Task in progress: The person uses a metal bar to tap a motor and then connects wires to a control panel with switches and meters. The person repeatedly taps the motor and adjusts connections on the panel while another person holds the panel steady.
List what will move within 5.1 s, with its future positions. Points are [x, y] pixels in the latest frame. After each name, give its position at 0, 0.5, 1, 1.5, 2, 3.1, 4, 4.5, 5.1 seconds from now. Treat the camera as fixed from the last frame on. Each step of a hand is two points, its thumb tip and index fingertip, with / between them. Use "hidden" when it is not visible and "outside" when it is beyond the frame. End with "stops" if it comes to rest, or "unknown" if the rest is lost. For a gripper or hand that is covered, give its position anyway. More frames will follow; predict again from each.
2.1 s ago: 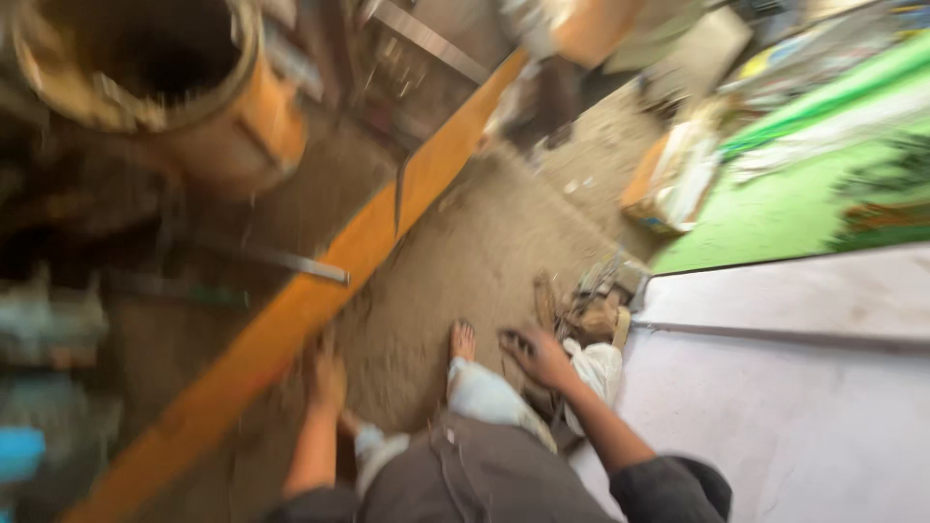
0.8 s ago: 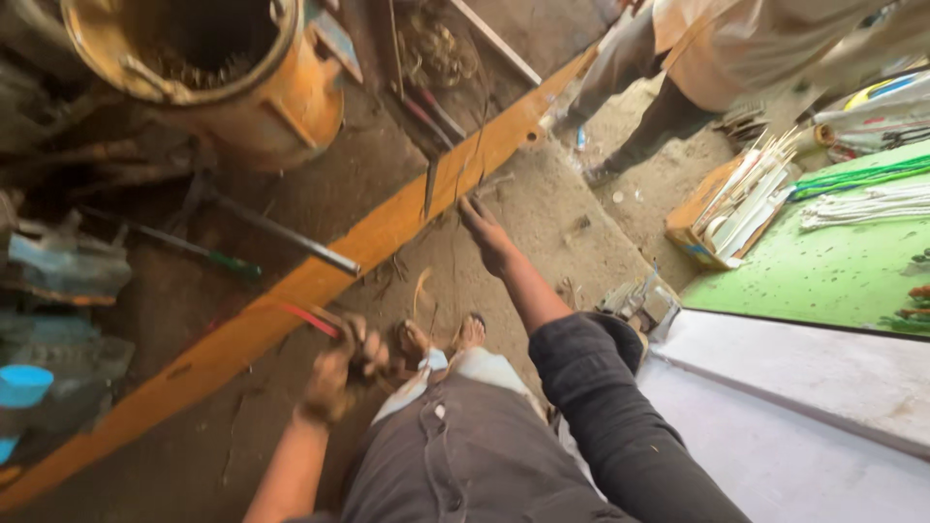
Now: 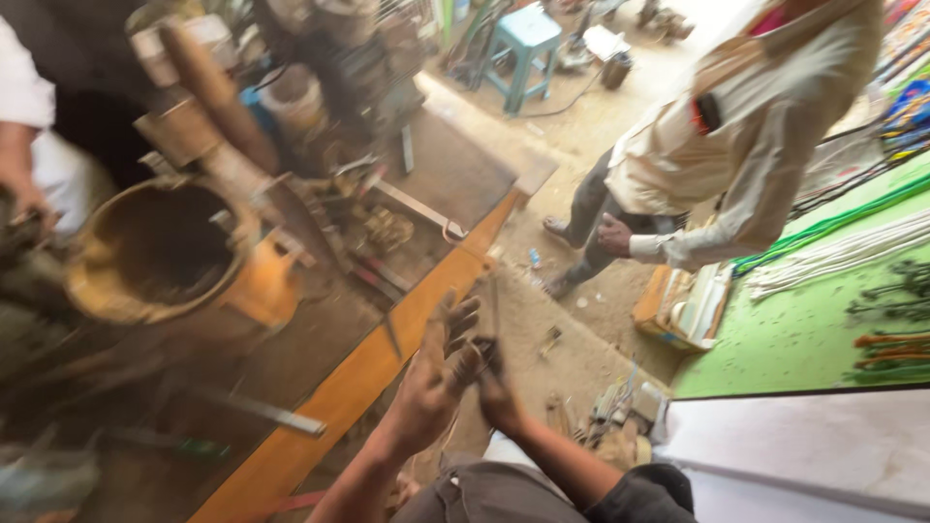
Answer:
thin orange two-lead electrical wire: [453, 421] [466, 342] [474, 304] [477, 285] [441, 297] [445, 264] [445, 265] [448, 284] [449, 296]
left hand: [470, 354]/[452, 295] [552, 265]/[550, 247] [378, 326]/[398, 304] [396, 290]/[411, 281] [408, 281]/[425, 281] [415, 261]/[434, 263] [390, 284]/[409, 286] [360, 322]/[377, 320] [373, 319]/[388, 320]
right hand: [475, 356]/[468, 347] [502, 347]/[487, 334] [523, 259]/[512, 265] [586, 242]/[562, 242] [595, 248]/[577, 252] [559, 195]/[546, 203] [545, 208]/[528, 213] [549, 229]/[532, 233] [554, 251]/[537, 256]

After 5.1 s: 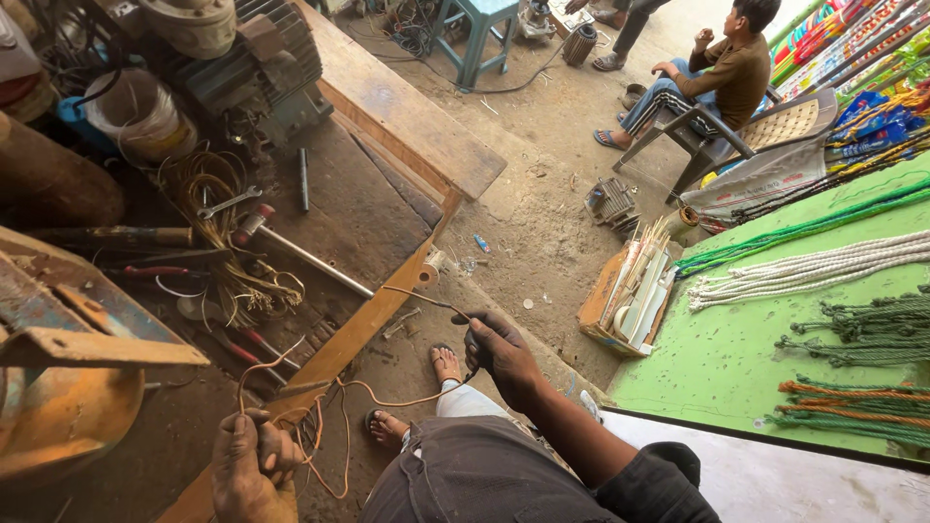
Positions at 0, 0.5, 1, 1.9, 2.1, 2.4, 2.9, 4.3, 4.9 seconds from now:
thin orange two-lead electrical wire: [341, 384] [338, 382] [344, 387] [334, 382] [332, 381] [338, 381] [359, 382] [332, 375] [386, 308]
left hand: [238, 422]/[261, 417] [220, 435]/[240, 420] [234, 434]/[242, 427] [222, 436]/[232, 430] [218, 439]/[226, 432] [221, 440]/[225, 428] [249, 376]/[251, 376] [242, 306]/[234, 312] [251, 235]/[241, 248]
right hand: [473, 322]/[455, 323] [478, 313]/[461, 309] [486, 313]/[474, 318] [505, 304]/[495, 302] [505, 301]/[498, 301] [488, 302]/[476, 295] [490, 311]/[484, 310] [494, 273]/[494, 269] [421, 205]/[423, 202]

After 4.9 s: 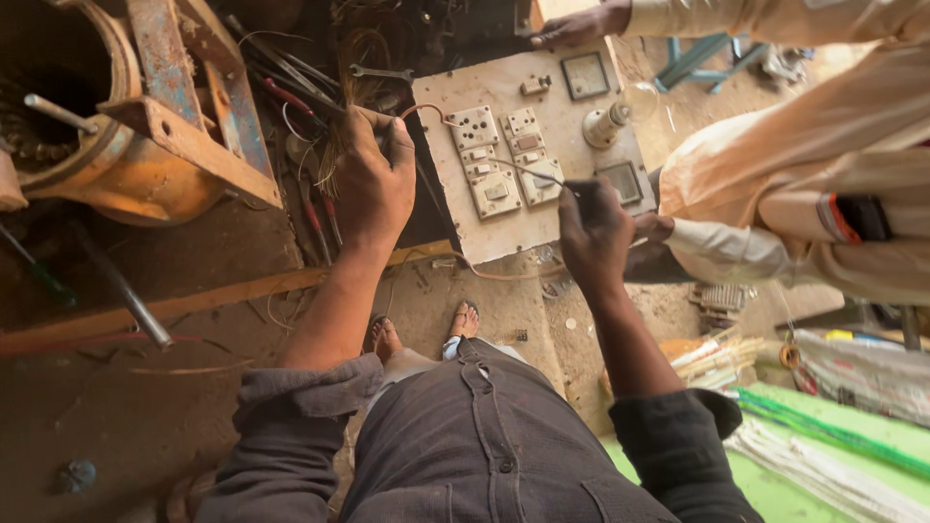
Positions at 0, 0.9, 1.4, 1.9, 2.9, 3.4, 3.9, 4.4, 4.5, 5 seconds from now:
thin orange two-lead electrical wire: [468, 264] [449, 263] [448, 257] [450, 259] [455, 248] stops
left hand: [400, 120]/[385, 127] [402, 87]/[385, 97] [448, 95]/[443, 82] [448, 98]/[445, 88] [448, 97]/[454, 80] [446, 94]/[453, 82] [448, 111]/[453, 72] [450, 100]/[446, 93] stops
right hand: [566, 190]/[569, 189] [478, 180]/[474, 185] [499, 167]/[496, 159] [498, 168]/[495, 163] [498, 157]/[499, 158] [496, 156]/[497, 157] [498, 157]/[509, 157] [498, 155]/[497, 152] stops

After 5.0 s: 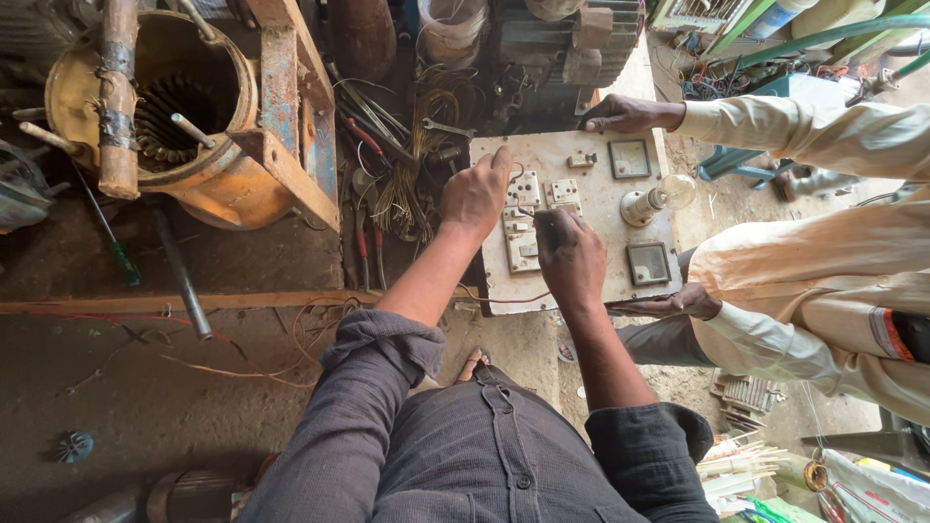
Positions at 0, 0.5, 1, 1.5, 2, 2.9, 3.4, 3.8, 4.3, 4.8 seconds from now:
left hand: [501, 165]/[501, 158] [496, 165]/[500, 154] [498, 168]/[500, 156] [498, 167]/[499, 160] [498, 166]/[498, 160] [497, 163]/[494, 147] [493, 156]/[490, 138] [489, 155]/[489, 114] [486, 156]/[492, 114] [498, 163]/[493, 147]

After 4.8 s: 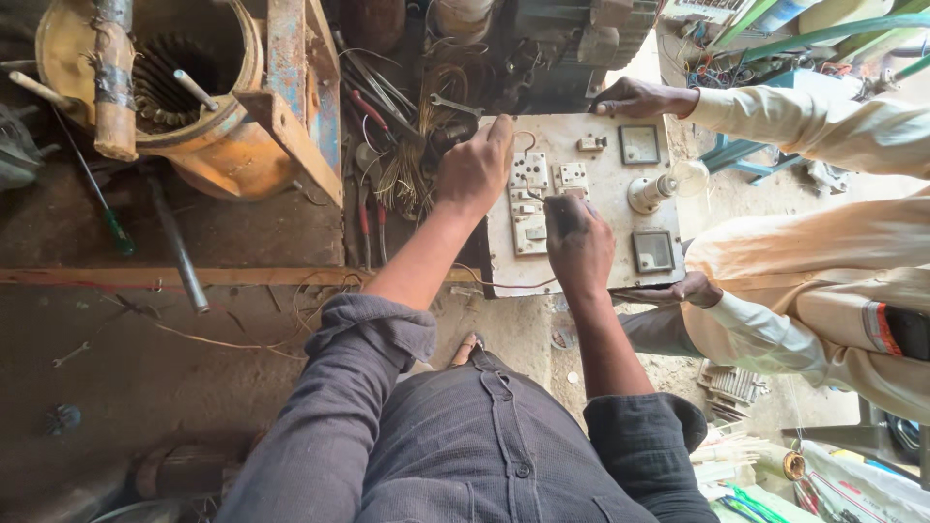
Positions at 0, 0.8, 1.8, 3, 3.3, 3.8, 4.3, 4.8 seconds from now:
left hand: [509, 141]/[506, 123] [500, 143]/[515, 105] [500, 133]/[503, 114] [502, 130]/[504, 113] [503, 130]/[508, 113] [499, 133]/[504, 94] [497, 130]/[501, 112] [495, 129]/[498, 122]

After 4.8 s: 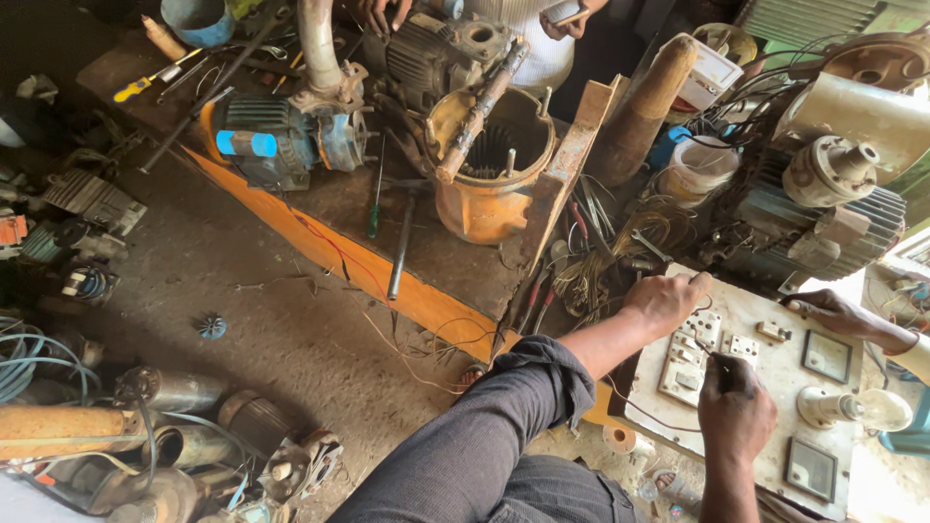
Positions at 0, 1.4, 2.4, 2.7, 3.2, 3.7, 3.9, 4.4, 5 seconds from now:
left hand: [687, 287]/[692, 282] [697, 292]/[701, 282] [694, 293]/[700, 284] [695, 291]/[699, 284] [697, 290]/[701, 282] [694, 288]/[717, 259] [705, 285]/[719, 259] [704, 283]/[711, 267] [696, 298]/[703, 282]

